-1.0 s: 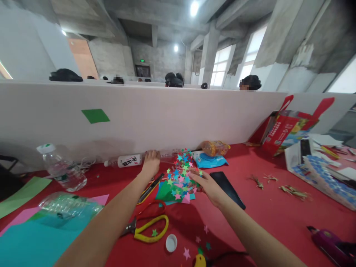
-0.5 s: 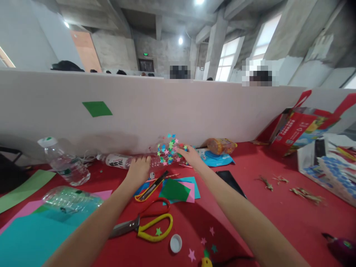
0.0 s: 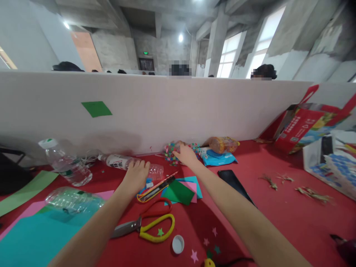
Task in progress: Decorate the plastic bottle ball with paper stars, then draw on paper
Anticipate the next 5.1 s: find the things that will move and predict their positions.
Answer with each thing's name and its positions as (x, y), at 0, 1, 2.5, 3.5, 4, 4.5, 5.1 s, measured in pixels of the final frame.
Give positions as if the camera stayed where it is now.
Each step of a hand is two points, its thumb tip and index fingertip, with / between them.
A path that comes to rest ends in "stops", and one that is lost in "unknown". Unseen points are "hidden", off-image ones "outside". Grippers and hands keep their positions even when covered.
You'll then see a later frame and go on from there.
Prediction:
yellow hot glue gun: (209, 263) outside (222, 218) (227, 217) stops
left hand: (150, 173)/(150, 165) (139, 250)/(151, 229) outside unknown
right hand: (175, 151)/(178, 142) outside (234, 226)/(224, 214) (205, 263)/(196, 266) outside outside outside

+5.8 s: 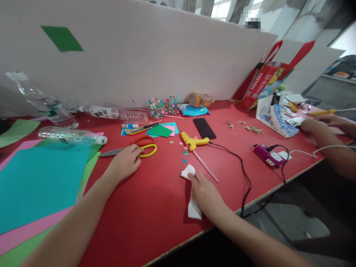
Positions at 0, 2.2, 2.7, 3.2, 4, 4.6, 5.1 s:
right hand: (191, 183)/(183, 181) (138, 183)/(127, 179) (137, 187)/(130, 188) (145, 177)/(141, 174) (180, 134)/(180, 130) (165, 130)/(168, 128) (168, 124)/(169, 122)

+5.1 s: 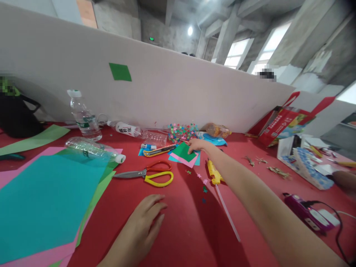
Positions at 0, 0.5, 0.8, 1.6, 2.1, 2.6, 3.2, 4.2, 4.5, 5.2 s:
yellow hot glue gun: (215, 174) (215, 174) (215, 174) (215, 172) (208, 170) (214, 168) (223, 173) stops
stack of small colored papers: (185, 154) (170, 210) (167, 214) (173, 216) (185, 225) stops
left hand: (162, 214)/(168, 206) (141, 205)/(150, 189) (155, 206)/(155, 195) (166, 236)/(170, 201) (175, 238)/(186, 214) unknown
right hand: (188, 150)/(189, 148) (186, 206)/(172, 193) (182, 205)/(168, 191) (220, 175)/(215, 169) (217, 171)/(210, 165) (211, 177)/(209, 178) (203, 177)/(201, 176) (193, 172)/(192, 171) (193, 173)/(193, 175) (184, 162)/(183, 163)

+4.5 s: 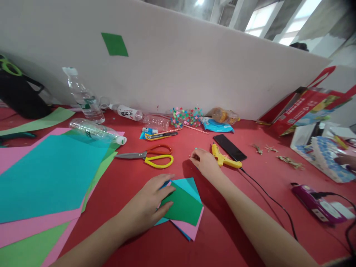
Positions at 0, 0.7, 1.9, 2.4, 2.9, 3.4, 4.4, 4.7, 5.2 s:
stack of small colored papers: (181, 205) (181, 205) (178, 198) (172, 197) (179, 195) (182, 194) (194, 196) (198, 198) (193, 196)
pink pencil with eraser: hidden hidden (202, 215) (202, 217) (202, 198) (205, 195) (233, 184) (216, 181) (216, 180)
left hand: (170, 201)/(176, 191) (169, 196)/(176, 192) (170, 206)/(174, 183) (159, 208)/(173, 180) (169, 212)/(179, 187) (174, 208)/(180, 188) (183, 211)/(188, 192) (191, 207)/(194, 188) (189, 212)/(187, 192)
right hand: (193, 157)/(192, 159) (184, 146)/(183, 148) (178, 212)/(180, 187) (190, 205)/(178, 193) (184, 194)/(181, 178) (187, 182)/(184, 174) (210, 161)/(207, 166) (189, 173)/(187, 174) (191, 177)/(190, 174)

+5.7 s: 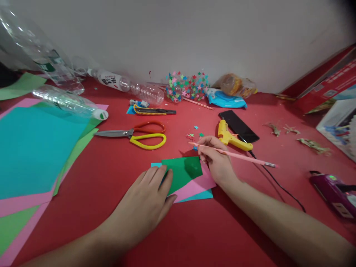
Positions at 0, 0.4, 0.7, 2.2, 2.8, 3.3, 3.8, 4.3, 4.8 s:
yellow hot glue gun: (230, 138) (230, 138) hidden (237, 141) (231, 130) stops
stack of small colored papers: (185, 178) (184, 177) (184, 176) (184, 175) (181, 182) (185, 183) (189, 182) stops
pink pencil with eraser: (234, 155) (267, 150) hidden (249, 167) (224, 172) (236, 180) (225, 168) (230, 139) (240, 156)
left hand: (173, 194)/(172, 172) (174, 192)/(172, 171) (174, 191)/(173, 171) (172, 188)/(173, 168) (174, 192)/(175, 171) (169, 193)/(183, 180) (176, 203)/(189, 192) (175, 202)/(189, 190) (171, 196)/(187, 183)
right hand: (201, 148)/(200, 146) (233, 150)/(235, 150) unknown

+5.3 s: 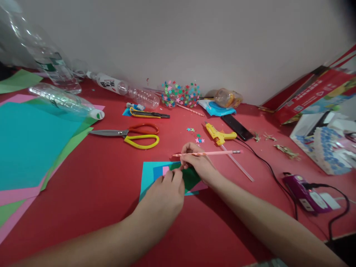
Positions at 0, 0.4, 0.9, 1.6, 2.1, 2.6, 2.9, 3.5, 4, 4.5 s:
pink pencil with eraser: (207, 154) (212, 161) (212, 159) (213, 159) (211, 159) (213, 159) (214, 159) (216, 156) (216, 157) (213, 161)
left hand: (174, 188)/(179, 179) (171, 194)/(178, 177) (173, 193)/(179, 180) (175, 194)/(179, 181) stops
right hand: (182, 159)/(184, 156) (184, 158)/(185, 157) (183, 166)/(183, 167) (183, 166)/(184, 168) (183, 167)/(184, 169) (182, 164)/(184, 167) (182, 162)/(185, 166) (185, 165)/(188, 167) (185, 165)/(188, 167) (182, 165)/(183, 167)

